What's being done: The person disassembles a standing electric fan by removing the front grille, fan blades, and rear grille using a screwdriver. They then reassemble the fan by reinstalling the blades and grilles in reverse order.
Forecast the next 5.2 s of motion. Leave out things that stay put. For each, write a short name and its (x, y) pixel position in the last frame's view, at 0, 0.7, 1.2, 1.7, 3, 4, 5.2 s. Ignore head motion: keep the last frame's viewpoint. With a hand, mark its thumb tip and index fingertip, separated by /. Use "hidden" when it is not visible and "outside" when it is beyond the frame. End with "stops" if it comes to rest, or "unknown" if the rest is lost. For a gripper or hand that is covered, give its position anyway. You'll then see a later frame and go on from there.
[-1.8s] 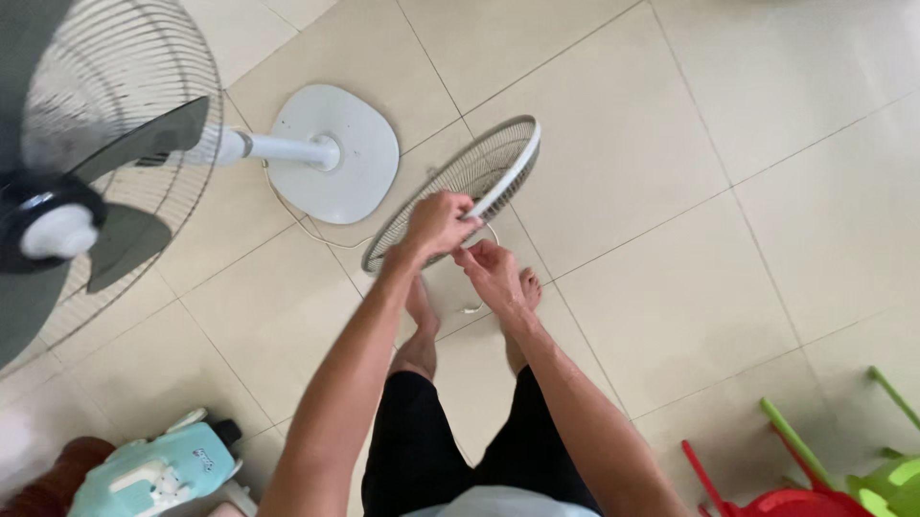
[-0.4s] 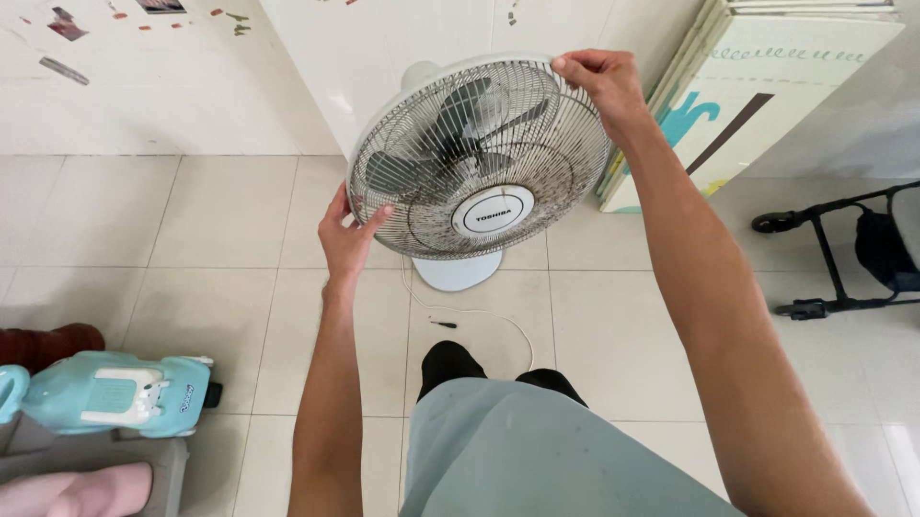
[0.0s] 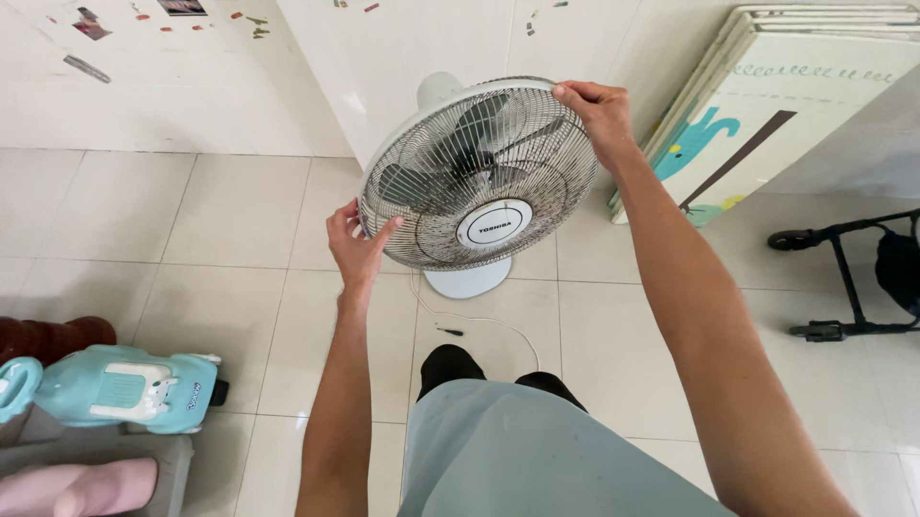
left hand: (398, 218)/(358, 201) (400, 228)/(363, 214) (401, 230)/(365, 216) (400, 226)/(363, 213) (401, 234)/(361, 223) (396, 230)/(360, 214) (369, 232)/(362, 219)
right hand: (555, 90)/(556, 87) (538, 88)/(540, 82) (530, 89)/(536, 79) (533, 76)/(535, 70) (521, 87)/(524, 80) (535, 88)/(543, 87) (579, 128)/(579, 112)

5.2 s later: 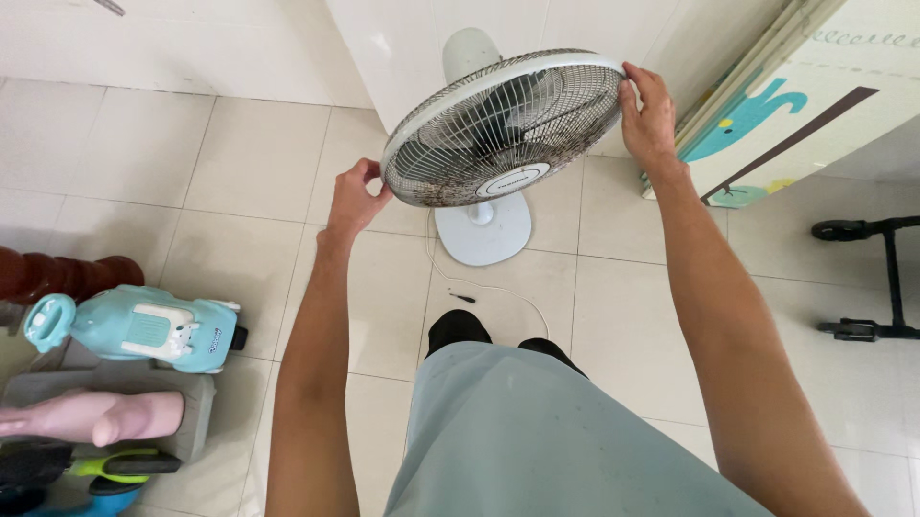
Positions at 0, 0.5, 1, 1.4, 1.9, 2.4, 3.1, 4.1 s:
round wire front grille with Toshiba badge: (506, 144) (506, 148) (519, 144) (514, 139) (519, 157) (525, 146) (551, 154) (538, 176)
white standing electric fan: (486, 115) (493, 123) (504, 114) (500, 105) (507, 119) (510, 109) (534, 114) (511, 121)
left hand: (389, 185)/(382, 171) (389, 184)/(377, 172) (387, 176)/(380, 168) (381, 172)/(374, 163) (394, 189)/(397, 170) (405, 185)/(416, 150) (542, 122)/(522, 102) (425, 193)/(424, 177)
right hand: (625, 85)/(628, 66) (626, 95)/(627, 73) (635, 102)/(650, 82) (631, 120)/(642, 100) (620, 101)/(621, 74) (627, 86)/(625, 65) (623, 103)/(620, 86) (645, 138)/(636, 129)

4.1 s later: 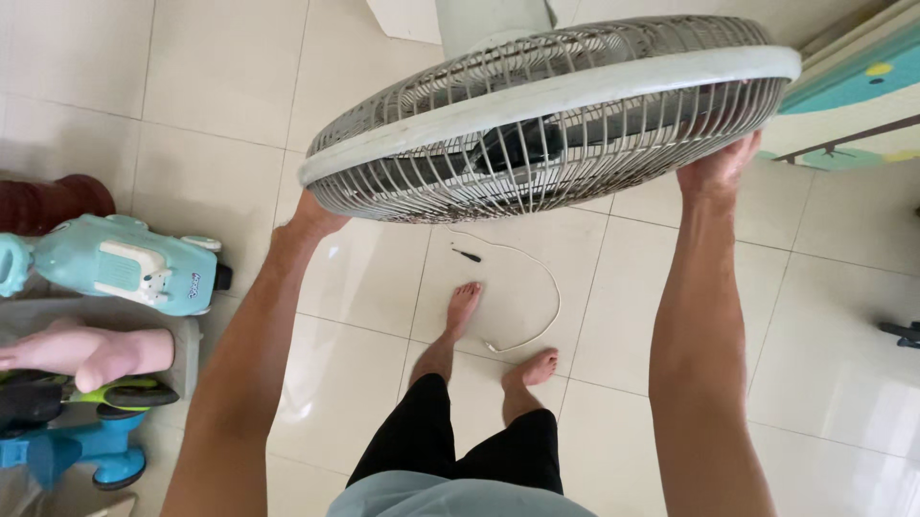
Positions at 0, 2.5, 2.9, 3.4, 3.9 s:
round wire front grille with Toshiba badge: (546, 161) (416, 141) (422, 146) (437, 143) (451, 141)
white standing electric fan: (510, 65) (553, 183) (588, 195) (595, 194) (578, 192)
left hand: (374, 182)/(373, 155) (467, 182)/(454, 153) (490, 182)/(479, 165) (481, 174)/(476, 162) (485, 173)/(475, 149)
right hand: (747, 102)/(736, 77) (629, 153)/(601, 124) (608, 165)/(577, 137) (605, 169)/(575, 155) (565, 174)/(556, 138)

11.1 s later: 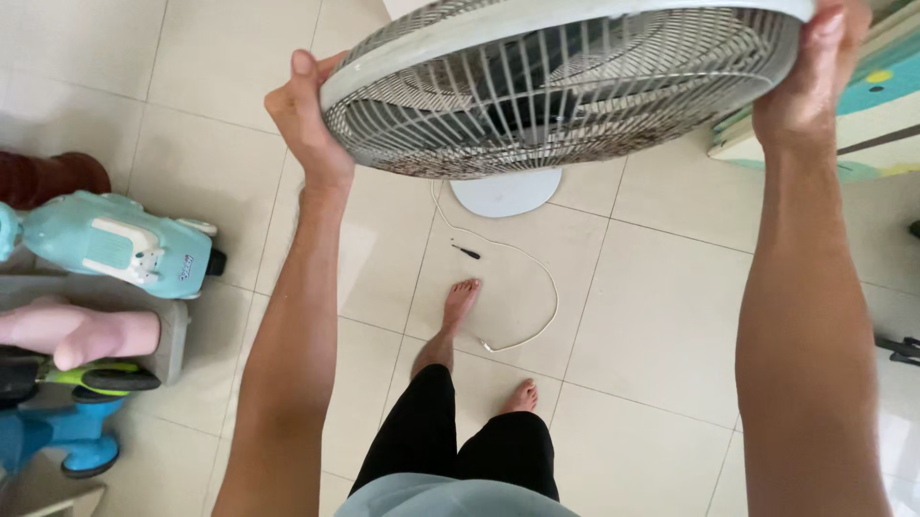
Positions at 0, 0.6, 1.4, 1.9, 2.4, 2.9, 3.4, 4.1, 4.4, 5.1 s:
round wire front grille with Toshiba badge: (553, 103) (592, 125) (642, 219) (647, 230) (644, 243) (645, 246) (652, 272) (624, 282) (627, 263) (530, 207)
white standing electric fan: (517, 79) (548, 44) (601, 72) (600, 83) (598, 89) (597, 98) (605, 109) (599, 116) (601, 123) (535, 88)
left hand: (295, 57)/(349, 51) (372, 106)/(409, 105) (432, 182)/(431, 149) (434, 178)/(432, 128) (442, 160)/(461, 92) (439, 170)/(462, 104) (468, 161)/(477, 118) (466, 155)/(477, 127) (461, 188)/(457, 164) (809, 192)/(789, 111)
right hand: (840, 32)/(785, 48) (862, 36)/(785, 18) (866, 52)/(845, 39) (873, 51)/(870, 51) (865, 47)/(888, 26) (850, 48)/(871, 51) (867, 8)/(777, 39) (851, 2)/(771, 46) (818, 37)/(743, 56) (711, 70)/(639, 89)

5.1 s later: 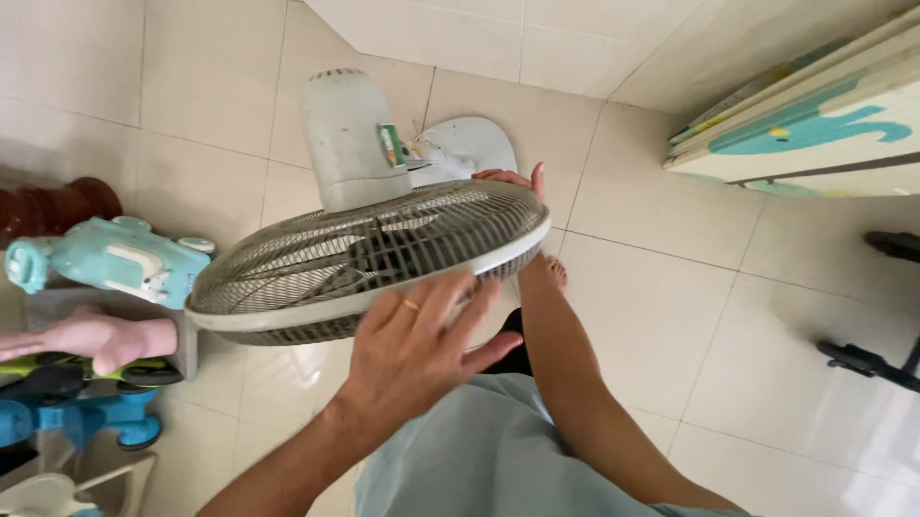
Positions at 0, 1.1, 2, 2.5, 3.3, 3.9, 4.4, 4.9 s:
round wire front grille with Toshiba badge: (371, 309) (444, 239) (439, 268) (447, 283) (342, 365) (323, 355) (317, 336) (334, 319)
white standing electric fan: (371, 213) (449, 146) (481, 147) (463, 199) (325, 302) (294, 299) (286, 276) (298, 262)
left hand: (512, 334)/(485, 288) (548, 216)/(494, 167) (589, 190)/(542, 181) (500, 267)/(453, 217) (311, 335)/(270, 299) (217, 303)/(236, 301) (170, 276)/(227, 267) (197, 249)/(245, 249)
right hand: (545, 162)/(489, 178) (547, 144)/(503, 161) (556, 185)/(505, 159) (520, 256)/(507, 190) (425, 339)/(430, 264) (392, 346)/(409, 278) (345, 357)/(370, 280) (380, 332)/(416, 263)

